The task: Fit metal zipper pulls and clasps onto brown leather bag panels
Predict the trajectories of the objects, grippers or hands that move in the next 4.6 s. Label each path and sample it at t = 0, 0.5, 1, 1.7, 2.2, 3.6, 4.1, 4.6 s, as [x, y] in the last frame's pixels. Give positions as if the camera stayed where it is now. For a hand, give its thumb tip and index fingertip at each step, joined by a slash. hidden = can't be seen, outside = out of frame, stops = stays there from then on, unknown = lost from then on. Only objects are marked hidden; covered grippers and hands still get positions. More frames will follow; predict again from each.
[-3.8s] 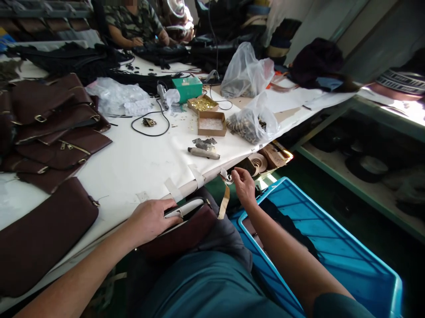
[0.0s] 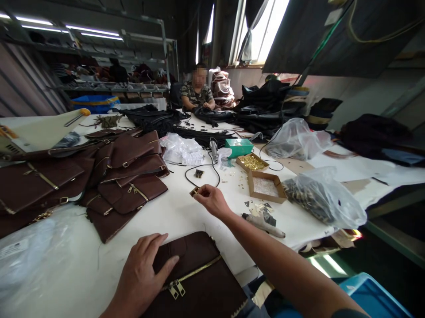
brown leather bag panel: [194, 278] [174, 311] [174, 311] [174, 311] [174, 311] outside outside outside
brass clasp: [195, 192] [172, 281] [191, 306] [189, 302] [198, 290] [193, 309] outside outside
left hand: [173, 252]/[168, 234] [170, 274]/[169, 260] [183, 295]/[181, 280] [185, 285]/[178, 299] [174, 270]/[171, 267] [181, 317]/[184, 287] outside/[204, 301] outside/[216, 308]
right hand: [194, 194]/[197, 196] [182, 293]/[177, 274] outside/[197, 298] [206, 292]/[205, 272] [202, 293]/[202, 290] [197, 314]/outside outside outside

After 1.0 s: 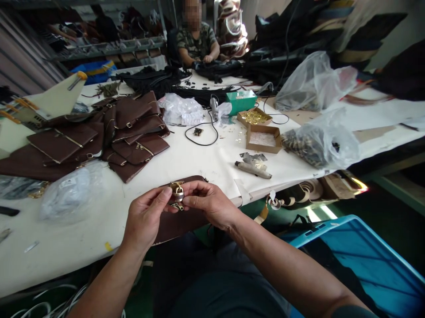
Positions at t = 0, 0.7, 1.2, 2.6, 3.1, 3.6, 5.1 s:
brown leather bag panel: [178, 219] [178, 219] [178, 219] [180, 222] [195, 223] [197, 232] [202, 232]
brass clasp: [177, 195] [179, 198] [185, 193] [181, 201] [195, 209] [197, 212] [204, 217]
left hand: [171, 189]/[174, 189] [177, 191]/[174, 201] [171, 186]/[171, 189] [175, 207]/[179, 198] [188, 215]/[192, 202] [192, 225]/[198, 203] [196, 230]/[199, 211]
right hand: [183, 201]/[181, 191] [190, 192]/[190, 182] [187, 192]/[189, 194] [184, 203]/[184, 205] [198, 213]/[197, 215] [201, 215]/[202, 220] [192, 223]/[207, 224]

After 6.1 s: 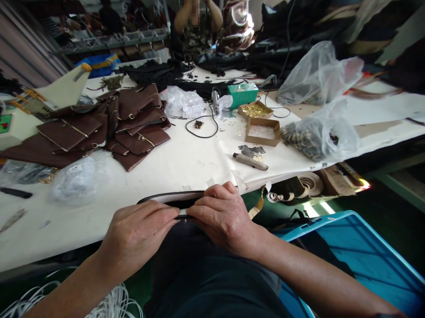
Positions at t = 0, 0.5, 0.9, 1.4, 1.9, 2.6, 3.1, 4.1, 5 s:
brown leather bag panel: [182, 214] [181, 211] [162, 195] [161, 198] [178, 208] [180, 190] [176, 192] [173, 193] [173, 194]
small metal backing plate: hidden hidden hidden hidden hidden hidden hidden [244, 145] [233, 148]
left hand: [176, 215]/[179, 215] [175, 217]/[176, 220] [145, 213]/[153, 214] [162, 218]/[167, 220] [197, 243]/[204, 230] [190, 225]/[194, 216] [191, 231]/[197, 208] stops
right hand: [193, 213]/[189, 212] [196, 215]/[187, 215] [181, 210]/[184, 200] [170, 210]/[171, 210] [205, 211]/[206, 214] [200, 206]/[207, 204] [200, 205]/[207, 204] [242, 152]/[244, 150] [233, 145]/[235, 146]

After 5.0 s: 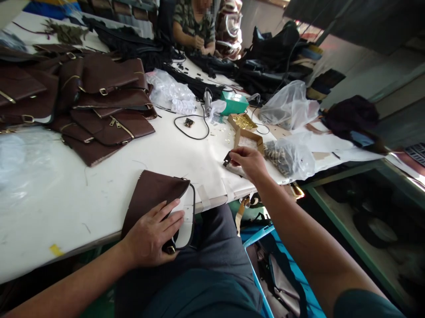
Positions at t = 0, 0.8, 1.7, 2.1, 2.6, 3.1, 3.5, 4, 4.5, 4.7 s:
brown leather bag panel: [159, 205] [155, 208] [157, 207] [154, 205] [153, 204] [153, 206] [157, 208] [207, 248] [198, 238] [193, 238]
small metal backing plate: [228, 158] [186, 217] [187, 216] [188, 216] [188, 217] [187, 217] [187, 217] [204, 229] [187, 228] [171, 223]
tape-wrapped hand tool: [235, 170] [235, 170] [234, 164] [197, 193] [193, 198] [191, 211] [201, 249] [218, 210] [191, 195] [188, 203]
left hand: [179, 249]/[185, 224] [177, 248]/[187, 222] [179, 249]/[186, 223] [179, 247]/[187, 220] [178, 248]/[186, 222] [176, 247]/[184, 224] [179, 249]/[187, 225] [202, 248]/[194, 240] [194, 250]/[187, 237] [184, 243]/[173, 232]
right hand: [228, 155]/[229, 156] [186, 212]/[187, 211] [228, 160]/[226, 161] [196, 165]/[198, 176] [184, 182]/[190, 193] [178, 202]/[185, 211] [185, 230]/[192, 231] [220, 233]/[208, 228] [158, 204]/[174, 208] [169, 202]/[174, 205]

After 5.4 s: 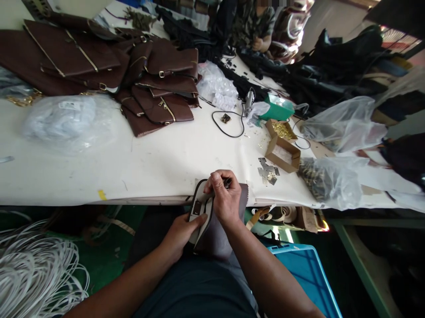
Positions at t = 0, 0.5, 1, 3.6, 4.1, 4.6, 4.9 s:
brown leather bag panel: [215, 225] [217, 221] [220, 219] hidden [204, 222] [199, 216] [196, 212]
small metal backing plate: [197, 208] [199, 202] [199, 202] hidden [213, 203] [209, 198] [206, 195]
tape-wrapped hand tool: [218, 189] [220, 189] [214, 179] [212, 165] stops
curled tape strip with yellow backing: [253, 220] [253, 220] [253, 220] [262, 238] [264, 238] [262, 239] [262, 234]
small piece of tape: hidden hidden hidden hidden [279, 211] [276, 210] [270, 203]
left hand: [207, 213]/[203, 218] [214, 206]/[208, 208] [215, 205]/[207, 209] unknown
right hand: [213, 173]/[214, 180] [219, 173]/[219, 179] [215, 160]/[215, 167] [285, 213]/[277, 217] [281, 210]/[275, 214] [281, 210]/[275, 214] [271, 205]/[268, 209]

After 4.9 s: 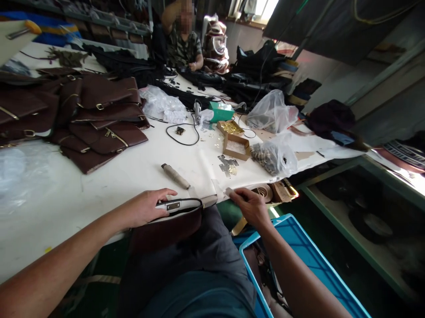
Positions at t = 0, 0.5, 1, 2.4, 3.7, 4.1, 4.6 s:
brown leather bag panel: [167, 226] [162, 229] [161, 229] [203, 228] [238, 261] hidden hidden
small piece of tape: [228, 192] [169, 208] hidden hidden hidden hidden hidden
right hand: [228, 193]/[230, 198] [171, 207]/[172, 208] [173, 206]/[174, 208] [213, 214]/[211, 218] [264, 264]/[262, 262] unknown

